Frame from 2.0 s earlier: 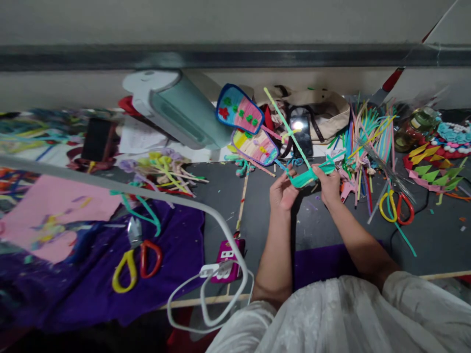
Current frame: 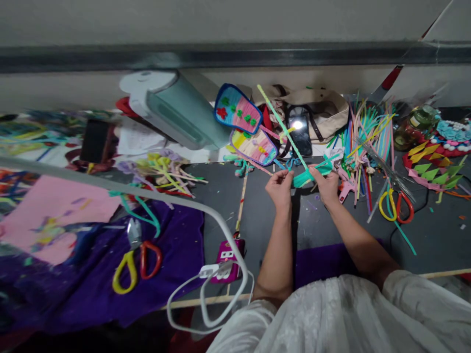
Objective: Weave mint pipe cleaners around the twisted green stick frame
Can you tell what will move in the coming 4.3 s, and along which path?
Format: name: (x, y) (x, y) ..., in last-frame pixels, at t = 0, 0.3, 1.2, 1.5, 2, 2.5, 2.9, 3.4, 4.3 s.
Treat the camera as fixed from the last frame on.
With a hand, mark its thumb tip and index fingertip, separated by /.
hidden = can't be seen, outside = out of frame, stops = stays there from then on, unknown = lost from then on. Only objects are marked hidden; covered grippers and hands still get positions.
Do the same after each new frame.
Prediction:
left hand: (293, 171)/(288, 172) (291, 169)/(290, 173) (294, 171)/(291, 174) (291, 170)/(285, 178) (288, 170)/(285, 174) (281, 167)/(285, 177) (281, 167)/(287, 178) (279, 168)/(283, 182) (305, 170)/(306, 162)
right hand: (311, 168)/(309, 168) (312, 167)/(310, 167) (311, 167)/(309, 169) (307, 170)/(305, 171) (310, 169)/(308, 169) (310, 169)/(310, 168) (310, 168)/(310, 168) (308, 170)/(308, 169) (315, 162)/(315, 161)

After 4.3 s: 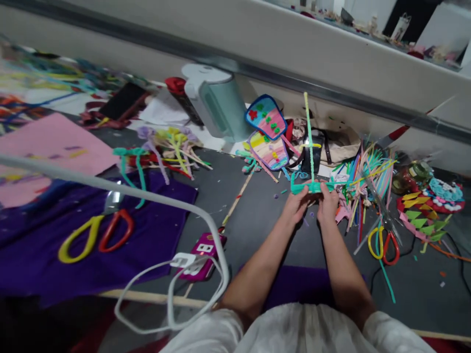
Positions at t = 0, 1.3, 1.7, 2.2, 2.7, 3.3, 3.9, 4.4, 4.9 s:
mint woven pipe-cleaner craft with twisted green stick: (312, 184) (304, 184) (304, 184) stops
left hand: (310, 187)/(312, 181) (304, 181)/(301, 181) (304, 180)/(300, 181) (301, 179)/(299, 178) (305, 181)/(301, 178) (309, 183)/(303, 182) (304, 180)/(301, 179) (306, 181)/(302, 180) (302, 178)/(300, 178)

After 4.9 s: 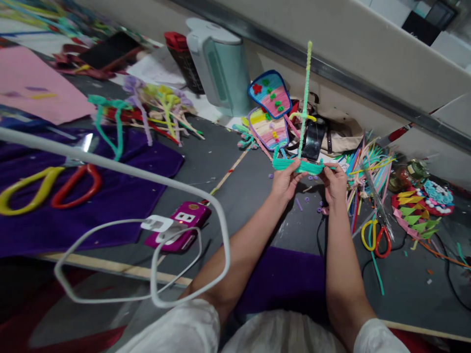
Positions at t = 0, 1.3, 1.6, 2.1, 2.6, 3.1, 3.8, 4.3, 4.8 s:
left hand: (301, 160)/(299, 160) (307, 162)/(304, 162) (305, 163)/(302, 164) (306, 164)/(303, 163) (304, 161)/(300, 160) (307, 163)/(305, 161) (311, 165)/(306, 163) (307, 164)/(304, 163) (306, 164)/(303, 163)
right hand: (324, 167)/(327, 167) (322, 167)/(329, 157) (322, 169)/(327, 156) (315, 175)/(317, 171) (323, 168)/(327, 168) (324, 163)/(328, 167) (321, 167)/(324, 167) (323, 169)/(326, 163) (321, 169)/(319, 161)

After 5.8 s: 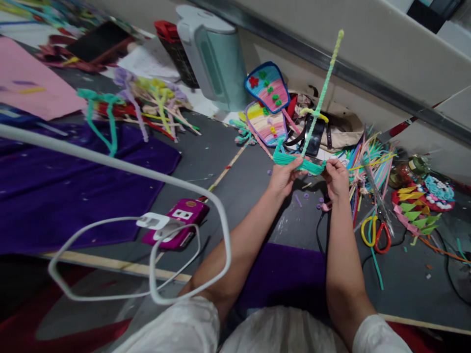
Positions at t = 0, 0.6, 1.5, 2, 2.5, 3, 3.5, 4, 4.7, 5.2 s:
left hand: (305, 158)/(301, 157) (306, 158)/(301, 157) (307, 159)/(302, 158) (312, 162)/(308, 161) (312, 163)/(309, 161) (301, 158)/(301, 157) (291, 155)/(297, 156) (297, 158)/(298, 158) (301, 160)/(301, 162) (303, 162)/(299, 162)
right hand: (325, 162)/(328, 164) (323, 160)/(325, 161) (321, 162)/(321, 166) (322, 165)/(324, 167) (324, 165)/(324, 167) (318, 166)/(320, 167) (323, 167)/(326, 168) (319, 164)/(320, 166) (314, 165)/(315, 166) (313, 165)/(315, 165)

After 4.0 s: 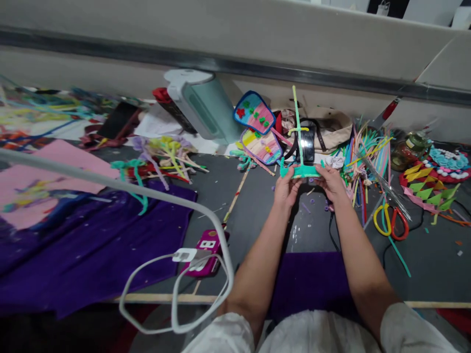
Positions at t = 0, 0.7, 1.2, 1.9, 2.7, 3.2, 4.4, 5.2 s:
right hand: (314, 167)/(317, 168) (309, 169)/(312, 169) (308, 169)/(312, 169) (318, 165)/(320, 169) (319, 164)/(320, 169) (319, 164)/(320, 169) (347, 156)/(344, 160) (354, 174)/(350, 173)

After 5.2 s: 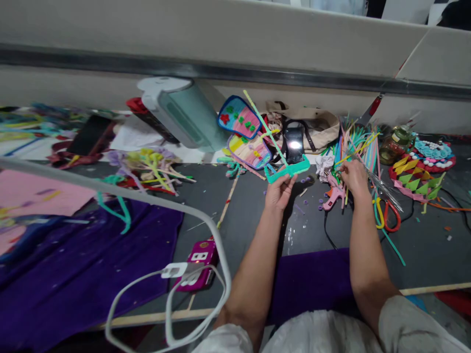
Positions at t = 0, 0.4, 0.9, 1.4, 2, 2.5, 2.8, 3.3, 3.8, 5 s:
mint pipe cleaner: hidden hidden hidden (319, 156) (302, 164) (305, 164) (304, 166) (340, 153) (324, 159) (302, 166)
left hand: (289, 176)/(282, 163) (289, 176)/(282, 164) (290, 176)/(283, 165) (292, 176)/(285, 164) (289, 172)/(282, 160) (281, 169)/(284, 163) (287, 170)/(284, 164) (290, 172)/(283, 163) (296, 176)/(286, 161) (296, 175)/(286, 159)
right hand: (345, 172)/(341, 171) (343, 170)/(339, 170) (328, 164)/(323, 165) (335, 163)/(334, 162) (337, 152)/(341, 154) (323, 153)/(325, 154) (305, 158)/(306, 161) (347, 145)/(346, 153) (329, 151)/(332, 157) (316, 160)/(319, 162)

